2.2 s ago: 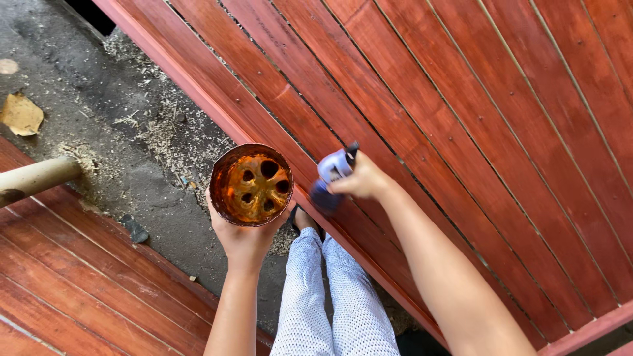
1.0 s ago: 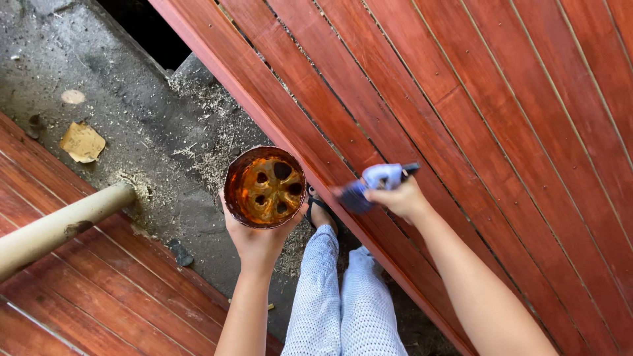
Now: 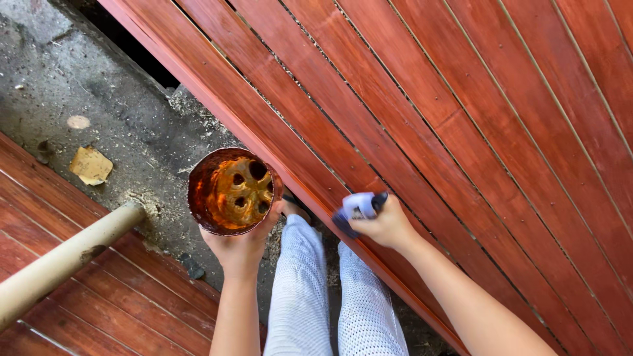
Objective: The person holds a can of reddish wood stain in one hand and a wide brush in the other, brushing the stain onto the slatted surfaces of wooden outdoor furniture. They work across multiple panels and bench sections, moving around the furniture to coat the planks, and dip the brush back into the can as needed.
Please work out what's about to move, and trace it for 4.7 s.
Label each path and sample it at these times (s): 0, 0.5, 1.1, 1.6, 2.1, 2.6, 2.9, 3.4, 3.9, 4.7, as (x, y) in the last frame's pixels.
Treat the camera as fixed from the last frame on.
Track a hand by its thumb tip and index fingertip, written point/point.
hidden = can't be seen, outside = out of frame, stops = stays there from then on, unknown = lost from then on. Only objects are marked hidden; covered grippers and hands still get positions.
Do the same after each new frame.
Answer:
round cut-bottle stain container: (233, 192) (161, 151) (147, 120) (112, 91) (83, 68) (86, 53) (76, 65) (43, 40) outside outside
wide paintbrush with cloth-wrapped handle: (357, 211) (307, 139) (301, 121) (236, 70) (303, 125) (307, 130) (242, 71) (267, 91) outside outside
left hand: (280, 206)/(235, 183) (212, 170)/(166, 143) (200, 145)/(153, 114) (173, 112)/(130, 87) (136, 88)/(69, 56) (140, 80)/(71, 41) (130, 92)/(61, 52) (100, 70)/(36, 31) (66, 31)/outside outside
right hand: (352, 222)/(351, 210) (297, 153)/(302, 141) (295, 137)/(298, 125) (228, 86)/(233, 71) (296, 145)/(294, 130) (296, 141)/(299, 128) (238, 86)/(246, 76) (255, 106)/(263, 99) outside outside

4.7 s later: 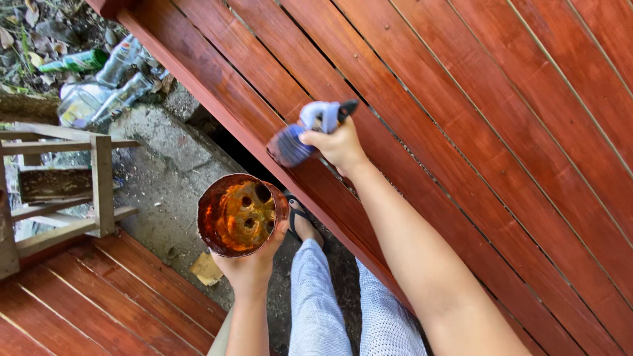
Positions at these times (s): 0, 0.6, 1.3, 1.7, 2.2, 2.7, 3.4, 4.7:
round cut-bottle stain container: (240, 215) (201, 192) (181, 163) (165, 149) (129, 125) (134, 132) (130, 125) (77, 110)
wide paintbrush with cloth-wrapped handle: (311, 127) (258, 83) (251, 84) (253, 84) (177, 6) outside (175, 1) (209, 58)
left hand: (285, 222)/(245, 202) (242, 201)/(200, 180) (220, 178)/(173, 154) (206, 159)/(162, 138) (183, 131)/(129, 112) (182, 137)/(133, 122) (177, 128)/(126, 115) (123, 126)/(64, 104)
right hand: (303, 139)/(309, 125) (253, 100)/(256, 91) (245, 100)/(256, 90) (242, 95)/(246, 81) (175, 24)/(180, 12) (174, 8)/outside (179, 28)/(169, 10) (194, 49)/(208, 46)

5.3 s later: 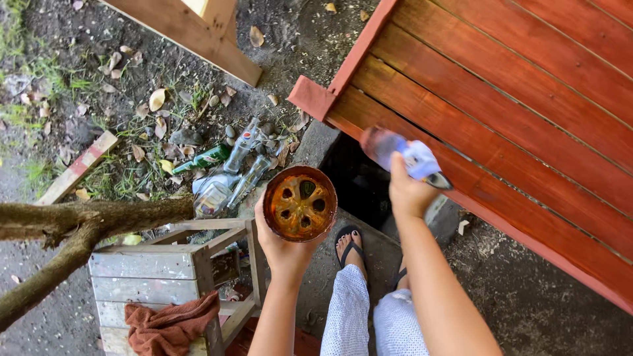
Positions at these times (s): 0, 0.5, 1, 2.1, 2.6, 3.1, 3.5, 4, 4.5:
round cut-bottle stain container: (299, 204) (313, 210) (369, 218) (423, 227) (390, 227) (339, 193) (266, 190) (336, 206) (431, 240)
wide paintbrush with cloth-wrapped handle: (408, 156) (410, 175) (489, 231) (520, 272) (498, 287) (435, 213) (353, 153) (452, 236) outside
left hand: (331, 220)/(276, 188) (341, 226)/(284, 192) (380, 235)/(343, 195) (422, 238)/(407, 200) (386, 238)/(382, 197) (355, 214)/(320, 170) (291, 206)/(238, 173) (344, 223)/(316, 177) (428, 257)/(433, 206)
right hand: (396, 155)/(409, 148) (402, 170)/(416, 163) (475, 220)/(492, 212) (508, 271)/(519, 259) (490, 282)/(502, 275) (425, 211)/(437, 203) (340, 150)/(355, 142) (443, 231)/(457, 229) (584, 350)/outside

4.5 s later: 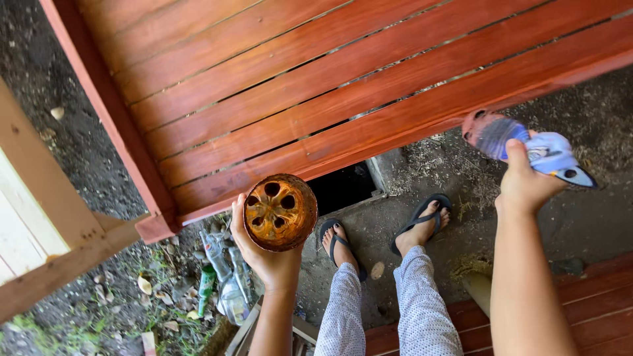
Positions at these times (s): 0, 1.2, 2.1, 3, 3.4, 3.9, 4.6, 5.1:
round cut-bottle stain container: (280, 213) (397, 120) (485, 97) (531, 58) (537, 53) (594, 34) outside outside
wide paintbrush with cloth-wrapped handle: (529, 147) (405, 171) (542, 147) (505, 159) outside outside outside outside
left hand: (304, 218)/(241, 200) (431, 142)/(373, 106) (505, 128)/(469, 72) (542, 92)/(521, 26) (549, 90)/(527, 20) (595, 72)/outside outside outside
right hand: (513, 137)/(535, 130) (396, 167)/(407, 156) (529, 142)/(540, 132) (492, 157)/(501, 153) outside outside outside outside

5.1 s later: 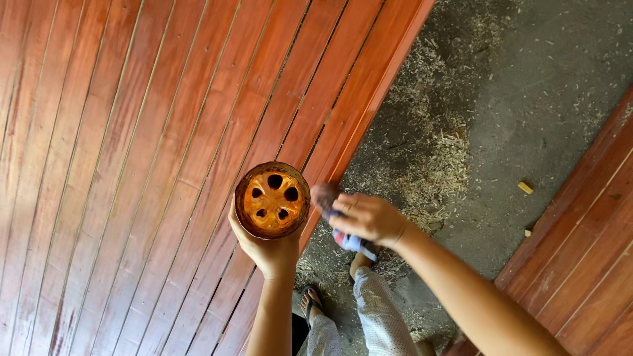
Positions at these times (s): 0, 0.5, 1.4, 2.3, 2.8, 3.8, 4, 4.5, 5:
round cut-bottle stain container: (272, 201) (297, 168) (337, 50) outside outside outside outside outside outside
wide paintbrush with cloth-wrapped handle: (341, 222) (376, 134) (423, 45) outside outside outside outside outside outside
left hand: (303, 210)/(240, 193) (327, 180)/(260, 157) (364, 75)/(300, 22) outside outside outside outside outside outside
right hand: (335, 215)/(338, 216) (365, 136)/(364, 134) (430, 34)/(425, 42) outside outside outside outside outside outside

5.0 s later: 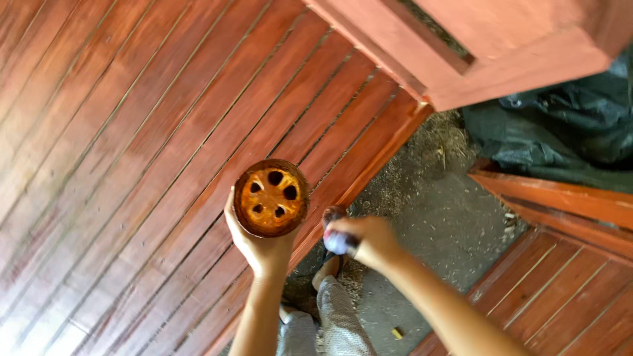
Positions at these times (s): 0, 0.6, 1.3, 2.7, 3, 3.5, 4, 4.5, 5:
round cut-bottle stain container: (270, 199) (211, 246) (90, 346) (261, 179) (254, 185) (241, 198) (199, 255) outside outside
wide paintbrush with cloth-wrapped handle: (338, 232) (357, 169) (209, 317) (407, 96) (379, 128) (378, 120) (328, 175) (186, 348) (250, 247)
left hand: (300, 210)/(238, 186) (237, 250)/(171, 243) (128, 331)/outside (290, 187)/(227, 177) (283, 190)/(221, 183) (270, 198)/(209, 196) (227, 248)/(168, 261) outside outside
right hand: (335, 234)/(334, 222) (369, 171)/(356, 164) (213, 327)/(209, 319) (405, 102)/(401, 89) (376, 131)/(377, 119) (375, 131)/(369, 118) (329, 183)/(318, 171) (188, 353)/(177, 343) (248, 260)/(243, 246)

